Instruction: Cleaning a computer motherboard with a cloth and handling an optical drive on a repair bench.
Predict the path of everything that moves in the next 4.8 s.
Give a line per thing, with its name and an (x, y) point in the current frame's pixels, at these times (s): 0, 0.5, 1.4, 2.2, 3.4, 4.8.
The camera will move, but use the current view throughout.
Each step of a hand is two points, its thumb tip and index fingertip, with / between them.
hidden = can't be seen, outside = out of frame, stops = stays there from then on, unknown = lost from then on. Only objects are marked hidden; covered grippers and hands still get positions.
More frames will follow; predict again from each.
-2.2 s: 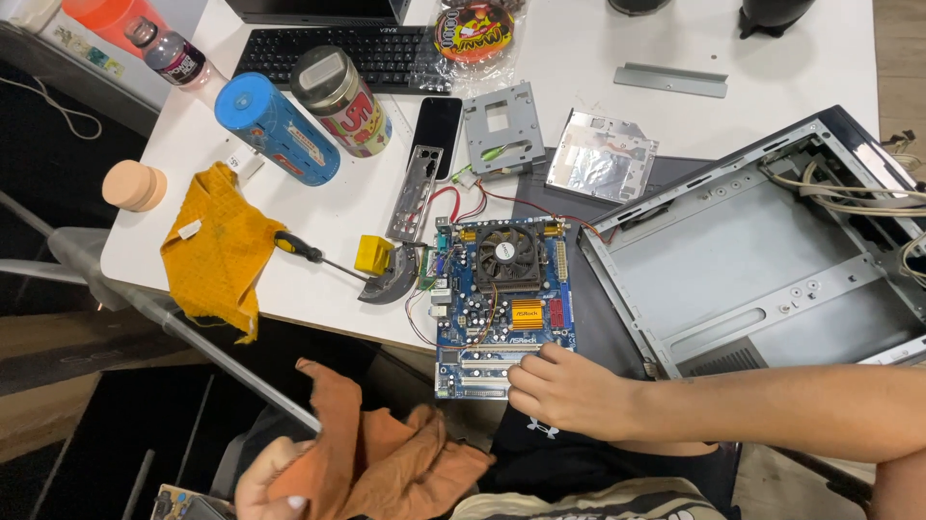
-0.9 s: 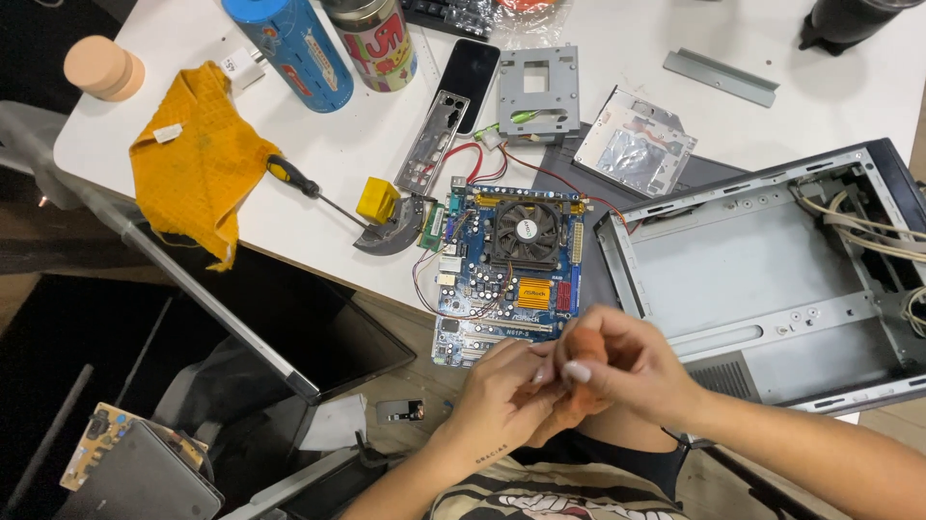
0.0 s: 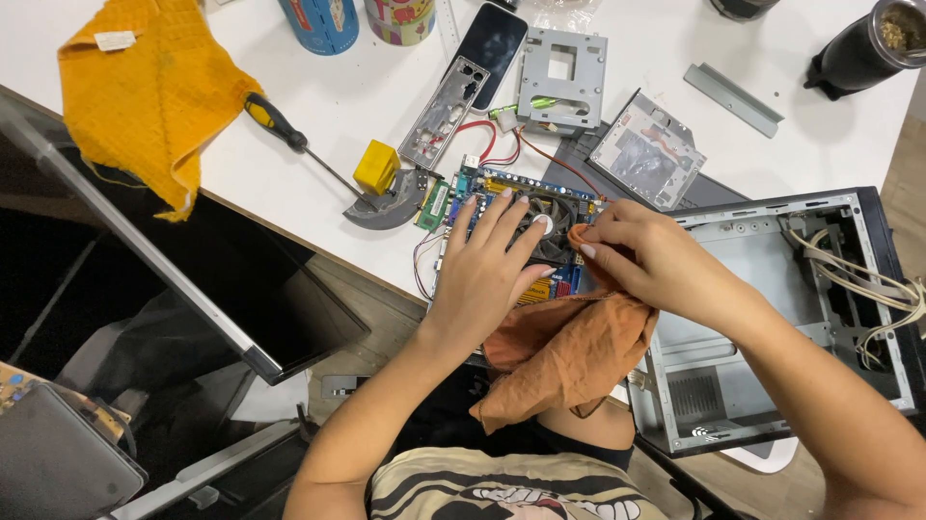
left hand: (553, 263)/(546, 221) (549, 258)/(547, 224) (538, 244)/(545, 226) (537, 242)/(545, 225) (530, 239)/(546, 223) (543, 252)/(550, 231)
right hand: (581, 248)/(574, 246) (571, 244)/(574, 245) (569, 242)/(574, 235) (571, 240)/(568, 236) (577, 238)/(580, 230) (568, 233)/(571, 224)

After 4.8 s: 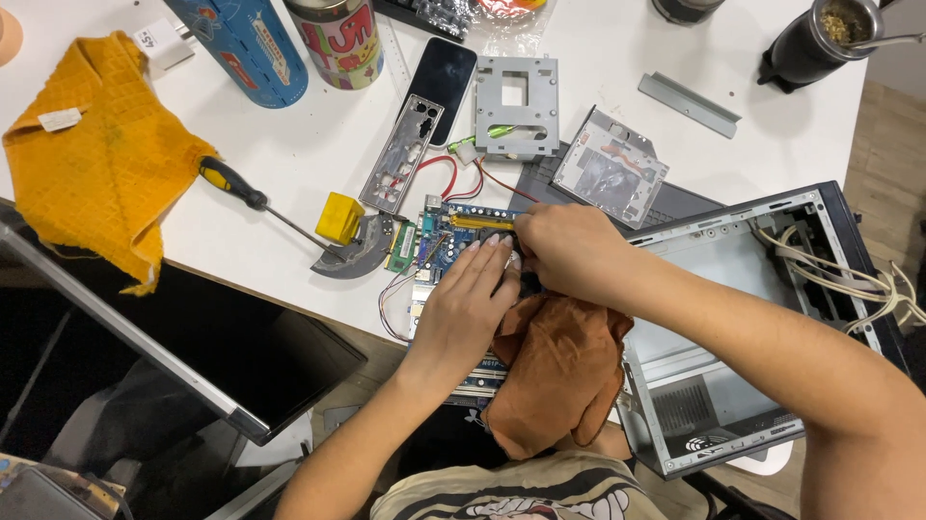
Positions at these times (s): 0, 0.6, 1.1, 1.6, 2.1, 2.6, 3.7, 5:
rust-orange cloth: (558, 370) (561, 365) (556, 375) (541, 381) (556, 371) (576, 369) (559, 376) (558, 379)
left hand: (512, 286)/(516, 264) (508, 278)/(515, 259) (514, 290)/(524, 270) (509, 299)/(517, 276) (513, 301)/(521, 263) (533, 310)/(520, 267) (501, 289)/(513, 265) (507, 287)/(511, 272)
right hand: (537, 261)/(538, 252) (541, 260)/(545, 252) (523, 239)/(522, 244) (505, 241)/(497, 238) (549, 216)/(541, 213) (553, 261)/(565, 255) (533, 276)/(540, 269) (532, 266)/(531, 264)

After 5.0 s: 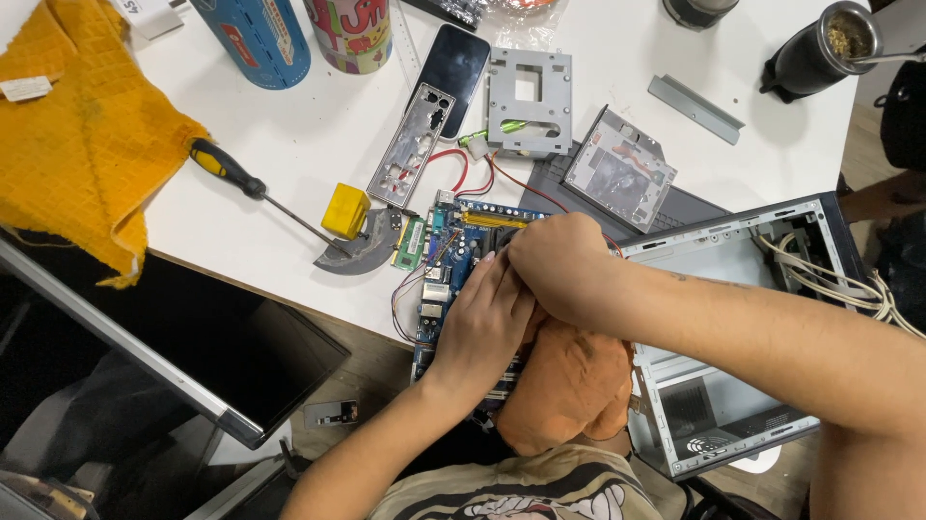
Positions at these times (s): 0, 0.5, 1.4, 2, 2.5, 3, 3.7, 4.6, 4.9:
rust-orange cloth: (567, 381) (588, 364) (578, 370) (577, 368) (576, 376) (582, 364) (620, 371) (653, 420) (628, 415)
left hand: (526, 289)/(530, 273) (513, 288)/(533, 263) (521, 294)/(534, 267) (525, 293)/(535, 266) (523, 290)/(532, 274) (523, 298)/(536, 269) (574, 391)/(578, 373) (560, 411)/(566, 406) (564, 439)/(551, 443)
right hand: (543, 266)/(540, 264) (598, 271)/(605, 270) (553, 262)/(557, 257) (553, 267)/(555, 259) (560, 256)/(555, 244) (569, 266)/(572, 257) (710, 328)/(700, 324) (754, 419)/(745, 419) (728, 406)/(719, 365)

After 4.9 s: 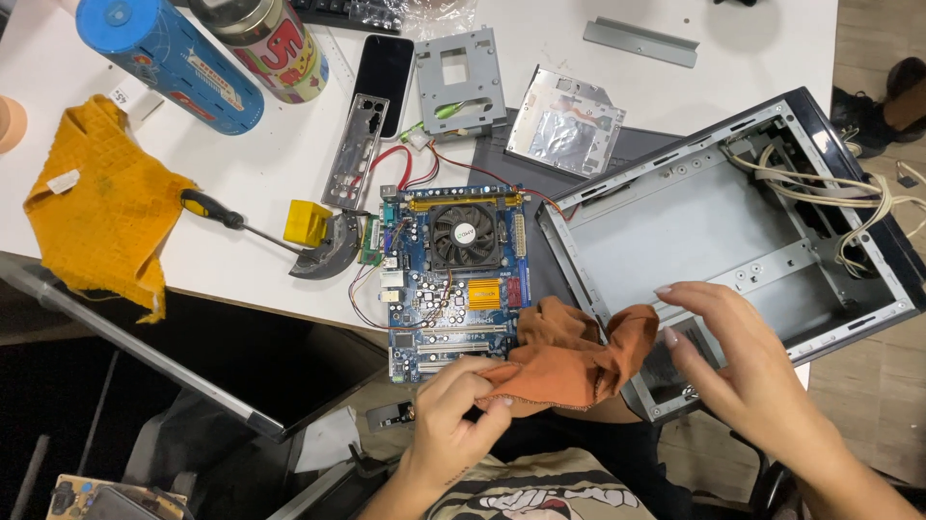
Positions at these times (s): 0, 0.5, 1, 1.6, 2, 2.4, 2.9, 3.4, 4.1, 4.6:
rust-orange cloth: (567, 361) (621, 366) (570, 359) (538, 325) (545, 315) (545, 319) (526, 306) (532, 319) stops
left hand: (503, 392)/(492, 397) (575, 408)/(564, 390) (538, 346)/(529, 341) (485, 278)/(465, 233) (482, 271)/(464, 232) (469, 262)/(465, 232) (464, 265)/(460, 232) stops
right hand: (674, 337)/(661, 297) (591, 418)/(585, 377) (616, 298)/(626, 285) (497, 242)/(488, 232) (498, 243)/(496, 223) (509, 237)/(505, 225) (495, 239)/(495, 227) (478, 231)/(482, 232) (497, 244)/(500, 229) (498, 240)/(506, 232)

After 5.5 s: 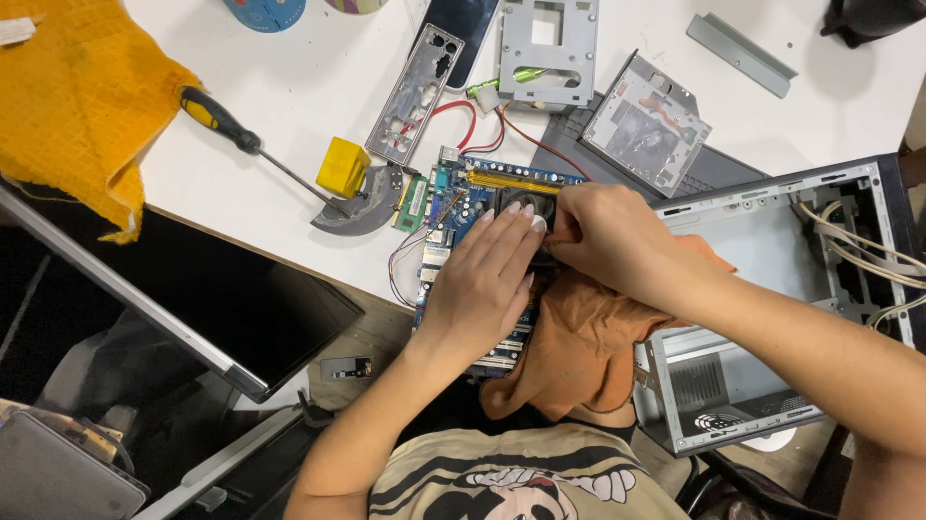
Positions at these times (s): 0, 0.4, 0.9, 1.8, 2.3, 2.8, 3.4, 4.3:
left hand: (527, 269)/(541, 225) (522, 266)/(541, 225) (521, 263)/(542, 227) (513, 268)/(539, 230) (512, 266)/(541, 227) (513, 270)/(540, 230) (508, 266)/(540, 230) (504, 263)/(528, 242)
right hand: (557, 247)/(572, 237) (563, 240)/(582, 235) (563, 241)/(575, 226) (582, 220)/(596, 210) (562, 230)/(570, 217) (570, 242)/(563, 227) (591, 206)/(592, 191) (577, 227)/(556, 222)

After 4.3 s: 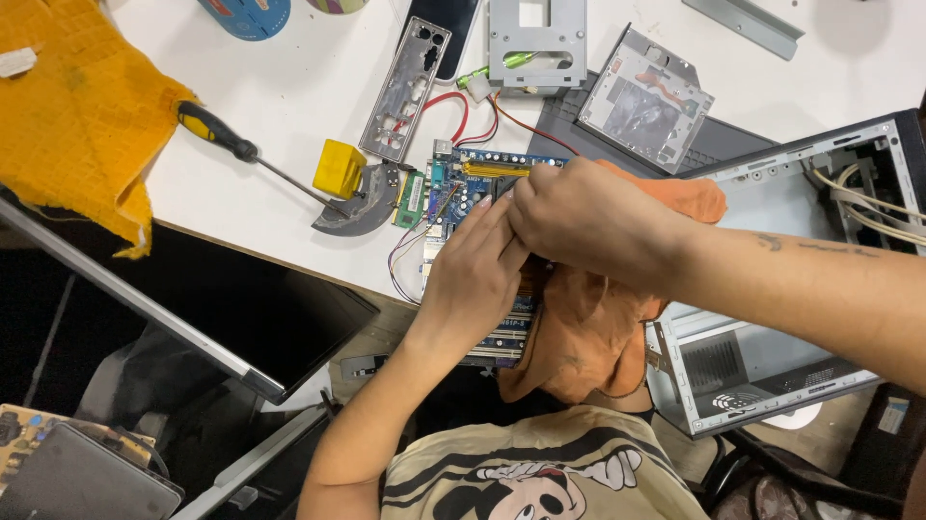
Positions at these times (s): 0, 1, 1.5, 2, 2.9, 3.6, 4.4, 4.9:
left hand: (504, 253)/(527, 230) (506, 250)/(527, 235) (514, 253)/(535, 220) stops
right hand: (576, 212)/(554, 208) (554, 218)/(546, 215) (628, 204)/(620, 196) (561, 226)/(568, 209) (576, 225)/(573, 211) (558, 220)/(577, 210) (565, 219)/(565, 215) (595, 204)/(594, 185)

